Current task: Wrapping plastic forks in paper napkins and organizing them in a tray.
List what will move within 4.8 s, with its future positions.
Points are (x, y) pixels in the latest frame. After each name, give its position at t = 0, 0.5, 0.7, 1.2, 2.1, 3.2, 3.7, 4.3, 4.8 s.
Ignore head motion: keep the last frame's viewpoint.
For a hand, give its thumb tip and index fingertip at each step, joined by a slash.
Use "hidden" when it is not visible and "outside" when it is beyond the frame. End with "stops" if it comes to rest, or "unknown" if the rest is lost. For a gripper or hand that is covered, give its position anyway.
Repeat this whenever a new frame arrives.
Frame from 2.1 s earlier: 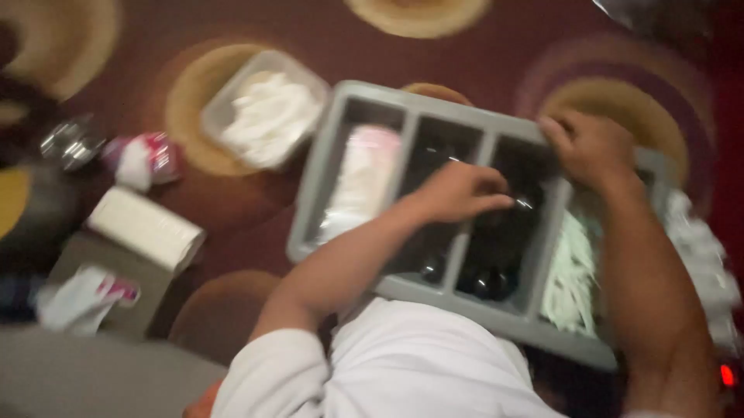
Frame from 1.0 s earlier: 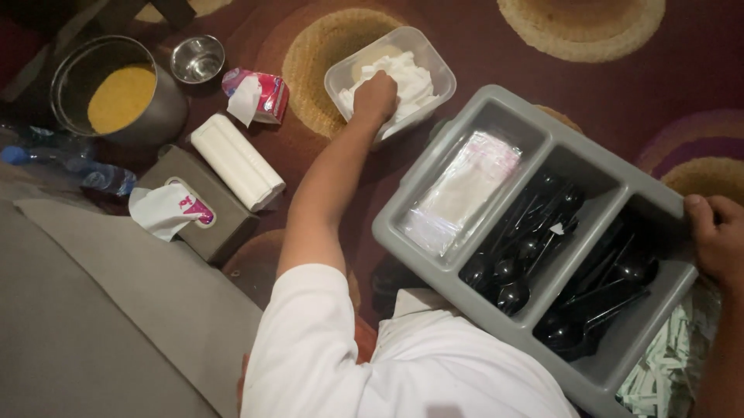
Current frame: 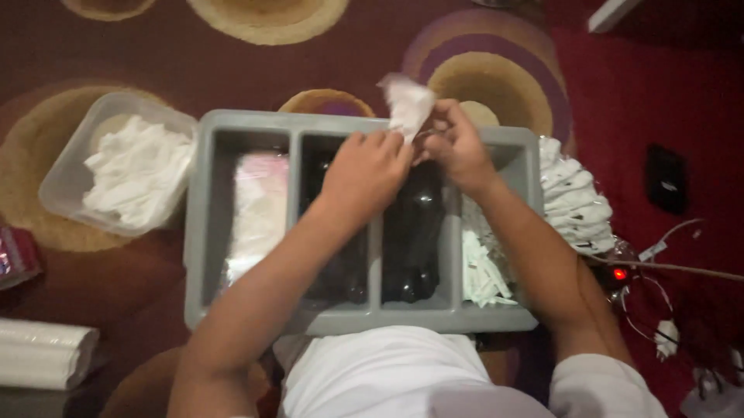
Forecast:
white paper napkin: (407, 107) (420, 139) (426, 140) (412, 173) (434, 161) (448, 161) (407, 184) (411, 170) (393, 159)
left hand: (400, 159)/(399, 153) (401, 186)/(395, 179) (415, 192)/(393, 180) (401, 182)/(399, 169) (402, 174)/(405, 174) (408, 195)/(391, 144) (385, 159)/(384, 151) (404, 192)/(402, 159) (377, 159)/(371, 144)
right hand: (426, 140)/(425, 109) (428, 130)/(436, 118) (440, 120)/(438, 126) (412, 147)/(403, 137) (460, 121)/(441, 116) (475, 112)/(456, 105) (420, 145)/(413, 150) (437, 133)/(427, 107) (425, 161)/(426, 109)

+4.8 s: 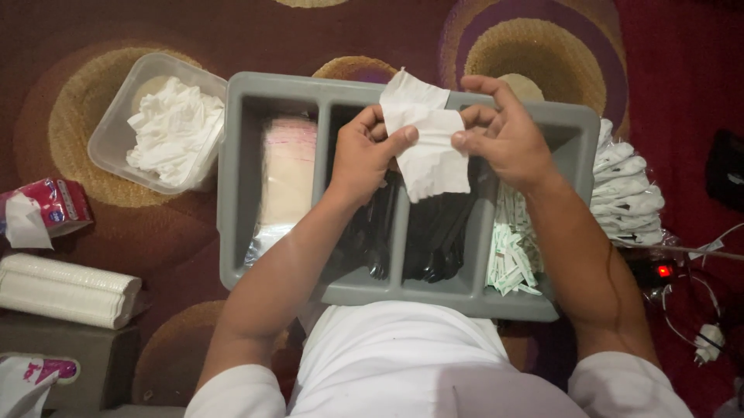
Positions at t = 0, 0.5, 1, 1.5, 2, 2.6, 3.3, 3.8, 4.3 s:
white paper napkin: (425, 137) (432, 134) (427, 130) (432, 148) (448, 149) (527, 82) (528, 85) (526, 83) (521, 82)
left hand: (409, 135)/(404, 119) (420, 166)/(420, 139) (422, 156)/(411, 129) (427, 196)/(426, 162) (422, 220)/(429, 195) (430, 190)/(432, 180) (447, 216)/(440, 208) (458, 227)/(440, 208) (355, 161)/(350, 163)
right hand: (460, 140)/(467, 84) (467, 129)/(484, 77) (483, 145)/(458, 90) (493, 190)/(432, 144) (493, 131)/(462, 89) (538, 88)/(589, 21) (540, 90)/(572, 33) (538, 95)/(567, 34) (537, 95)/(563, 34)

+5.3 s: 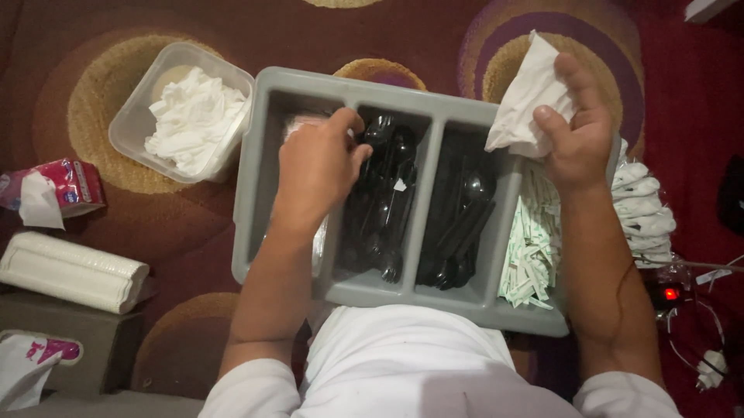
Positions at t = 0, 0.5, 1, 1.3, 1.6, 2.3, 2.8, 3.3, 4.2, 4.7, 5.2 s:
white paper napkin: (530, 100) (506, 114) (474, 115) (471, 121) (468, 135) (468, 141) (466, 144) (469, 140) (477, 143) (471, 151) (471, 153)
black plastic fork: (367, 131) (418, 127) (473, 153) (476, 147) (480, 156) (474, 156) (469, 155) (467, 156) (466, 159) (463, 163) (464, 165)
left hand: (362, 153)/(354, 136) (408, 152)/(405, 132) (459, 173)/(452, 165) (469, 173)/(459, 170) (448, 158)/(440, 114) (458, 179)/(451, 164) (457, 192)/(450, 163) (455, 195)/(449, 169) (453, 197)/(447, 162) stops
right hand: (542, 117)/(564, 62) (522, 134)/(536, 74) (489, 146)/(518, 83) (468, 150)/(496, 88) (473, 156)/(498, 91) (472, 151)/(496, 87) (470, 147)/(495, 86) (474, 145)/(495, 87) (487, 157)/(497, 100) (492, 164)/(482, 142) (494, 163)/(484, 152)

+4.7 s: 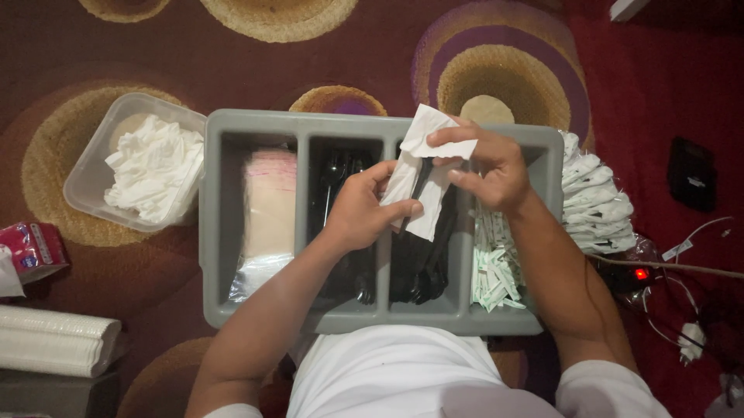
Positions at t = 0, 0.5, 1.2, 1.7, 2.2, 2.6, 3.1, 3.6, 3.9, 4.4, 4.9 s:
white paper napkin: (428, 165) (428, 167) (423, 157) (412, 147) (420, 151) (425, 156) (413, 147) (420, 142) (416, 154) (399, 171) (402, 178)
black plastic fork: (422, 178) (424, 180) (416, 174) (408, 163) (415, 168) (418, 171) (409, 164) (414, 161) (417, 173) (403, 187) (403, 194)
left hand: (416, 209)/(412, 174) (417, 213)/(414, 174) (414, 199)/(408, 163) (411, 189)/(398, 156) (416, 195)/(405, 167) (416, 199)/(405, 170) (410, 190)/(395, 157) (419, 192)/(394, 151) (376, 152)/(370, 139) (379, 155)/(368, 142) (384, 162)/(383, 158)
right hand: (449, 176)/(436, 156) (449, 176)/(440, 166) (461, 191)/(454, 142) (448, 210)/(435, 127) (437, 198)/(422, 134) (436, 199)/(425, 146) (428, 199)/(411, 154) (434, 176)/(423, 147) (433, 176)/(421, 160) (410, 199)/(402, 179) (404, 205)/(396, 188)

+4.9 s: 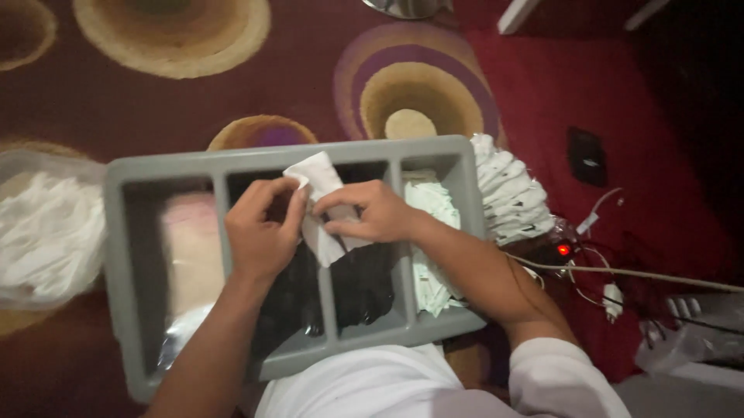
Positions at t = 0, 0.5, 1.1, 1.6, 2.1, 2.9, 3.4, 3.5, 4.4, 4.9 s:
white paper napkin: (323, 203) (327, 205) (325, 204) (320, 202) (342, 223) (337, 232) (365, 182) stops
black plastic fork: (327, 218) (330, 219) (328, 218) (321, 216) (342, 227) (337, 238) (362, 195) stops
left hand: (302, 190)/(300, 186) (301, 189)/(309, 181) (303, 192)/(268, 154) (297, 190)/(282, 181) (324, 203)/(309, 183) (339, 227)/(315, 181) (334, 219)/(330, 196) (335, 218)/(330, 196) (328, 220)/(334, 210) (337, 231)/(339, 211)
right hand: (331, 229)/(320, 213) (332, 229)/(322, 217) (332, 229)/(321, 217) (347, 202)/(334, 164) (342, 203)/(337, 181) (331, 212)/(336, 201) (367, 157)/(378, 156) (366, 155)/(380, 156) (375, 155)/(367, 135) (376, 157)/(374, 143)

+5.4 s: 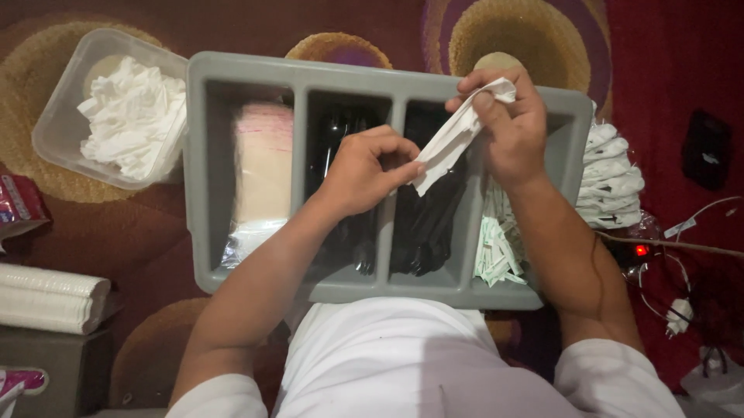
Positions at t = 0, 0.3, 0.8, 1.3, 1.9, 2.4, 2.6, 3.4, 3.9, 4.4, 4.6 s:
white paper napkin: (458, 135) (454, 138) (461, 142) (472, 134) (484, 115) (485, 116) (485, 116) (485, 111) (484, 108) (482, 113) (483, 115)
black plastic fork: (456, 139) (452, 140) (458, 144) (470, 137) (482, 117) (482, 118) (483, 118) (484, 113) (482, 111) (481, 115) (482, 117)
left hand: (416, 172)/(416, 166) (416, 177)/(421, 165) (421, 183)/(422, 158) (419, 184)/(425, 163) (438, 183)/(434, 162) (432, 164)/(431, 161) (437, 172)/(433, 169) (417, 160)/(421, 155) (421, 163)/(428, 155) (416, 173)/(427, 164) (418, 177)/(433, 170)
right hand: (480, 99)/(481, 82) (483, 93)/(475, 90) (492, 91)/(484, 94) (516, 82)/(501, 87) (523, 69)/(502, 74) (520, 71)/(502, 77) (522, 72)/(507, 73) (521, 69)/(509, 67) (514, 71)/(504, 69) (512, 72)/(501, 72) (515, 72)/(505, 66)

